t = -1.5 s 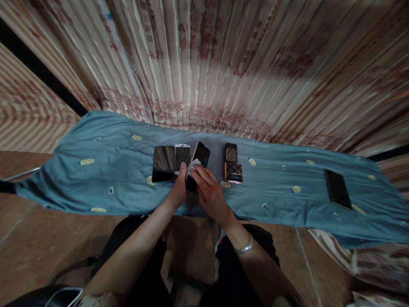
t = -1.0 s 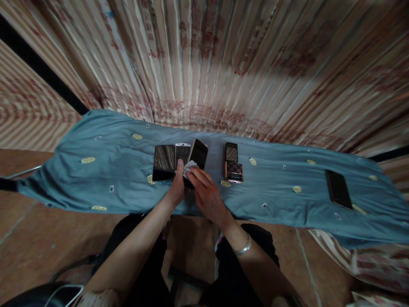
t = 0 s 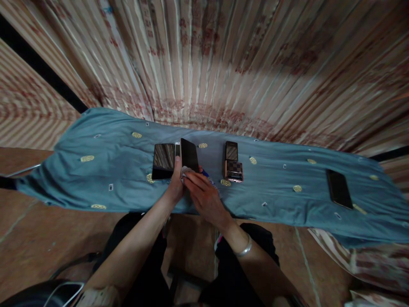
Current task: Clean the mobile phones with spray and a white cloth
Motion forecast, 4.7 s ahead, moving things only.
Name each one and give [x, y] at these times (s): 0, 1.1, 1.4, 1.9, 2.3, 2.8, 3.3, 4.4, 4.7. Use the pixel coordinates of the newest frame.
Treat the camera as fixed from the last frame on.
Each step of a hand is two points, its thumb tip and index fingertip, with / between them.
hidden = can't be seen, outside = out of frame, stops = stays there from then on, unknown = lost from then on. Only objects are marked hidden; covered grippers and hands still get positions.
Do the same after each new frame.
large black smartphone: [190, 162] [192, 159] [194, 159] [197, 161] [200, 163] [195, 161] stops
small white cloth: [185, 171] [191, 170] [194, 165] [200, 160] [205, 157] [201, 161] [199, 165] [189, 172] [188, 172]
left hand: [178, 157]/[199, 167] [180, 154]/[198, 158] [185, 157]/[200, 158] [188, 159]/[198, 156] [193, 161]/[203, 160] [188, 159]/[197, 159] [185, 158]/[195, 157] unknown
right hand: [190, 189]/[178, 179] [197, 185]/[184, 173] [199, 182]/[187, 169] [205, 179]/[195, 162] [209, 176]/[201, 158] [206, 179]/[196, 163] [205, 181]/[195, 165] [191, 184]/[182, 176] [190, 184]/[182, 177]

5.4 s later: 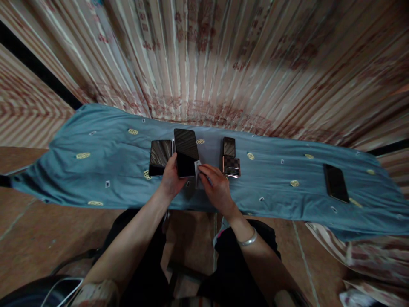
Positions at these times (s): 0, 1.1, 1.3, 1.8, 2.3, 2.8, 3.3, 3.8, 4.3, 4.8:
large black smartphone: [187, 153] [203, 165] [206, 167] [208, 171] [209, 174] [208, 174] [205, 170] [199, 164] [199, 164] [204, 170]
small white cloth: [197, 170] [216, 157] [221, 153] [219, 149] [212, 148] [206, 159] [196, 170] [189, 176] [190, 173] [202, 159]
left hand: [178, 151]/[188, 151] [195, 164]/[207, 162] [197, 167]/[211, 166] [201, 170]/[215, 173] [205, 171]/[214, 174] [200, 164]/[214, 165] [190, 161]/[203, 171] [180, 157]/[193, 172] [181, 157]/[196, 169] [191, 162]/[208, 160]
right hand: [202, 174]/[196, 167] [216, 160]/[214, 151] [222, 157]/[219, 149] [224, 156]/[216, 149] [218, 157]/[209, 147] [209, 169]/[199, 162] [197, 182]/[189, 177] [195, 190]/[183, 186] [195, 188]/[183, 178] [205, 177]/[196, 162]

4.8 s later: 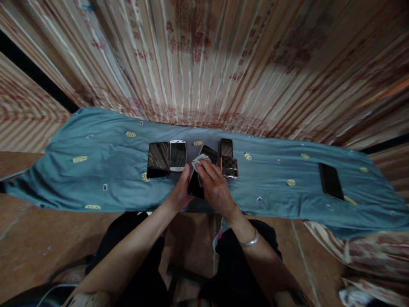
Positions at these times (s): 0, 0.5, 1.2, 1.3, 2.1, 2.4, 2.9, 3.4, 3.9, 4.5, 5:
large black smartphone: [202, 171] [203, 174] [199, 171] [198, 171] [194, 164] [194, 163] [190, 160] [183, 157] [184, 159] stops
small white cloth: [200, 160] [208, 151] [211, 153] [210, 154] [202, 159] [201, 160] [196, 166] [190, 173] [184, 174] stops
left hand: [189, 164]/[206, 161] [195, 168]/[210, 167] [189, 166]/[207, 165] [189, 164]/[206, 163] [185, 162]/[198, 159] [186, 161]/[198, 158] [181, 158]/[195, 155] [171, 155]/[185, 151] [170, 155]/[186, 155] [171, 154]/[188, 156] [173, 153]/[189, 158]
right hand: [203, 178]/[194, 164] [212, 168]/[203, 150] [216, 167]/[207, 152] [214, 168]/[205, 153] [207, 173]/[197, 161] [208, 172]/[197, 162] [200, 177]/[191, 169] [194, 182]/[185, 177] [186, 185]/[179, 178] [184, 188]/[177, 180] [183, 187]/[176, 179]

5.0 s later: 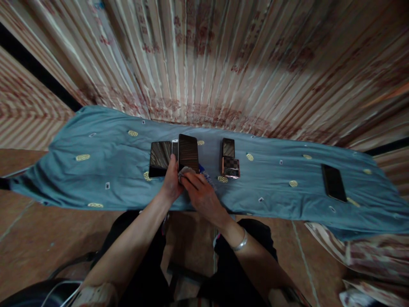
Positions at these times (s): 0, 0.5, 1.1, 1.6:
small white cloth: [184, 172] [182, 170] [181, 168] [188, 165]
left hand: [175, 152]/[191, 157] [174, 154]/[192, 159] [173, 155]/[186, 166] [180, 159]/[191, 164]
right hand: [185, 187]/[177, 178] [183, 186]/[175, 176] [183, 184]/[175, 173] [189, 182]/[180, 170]

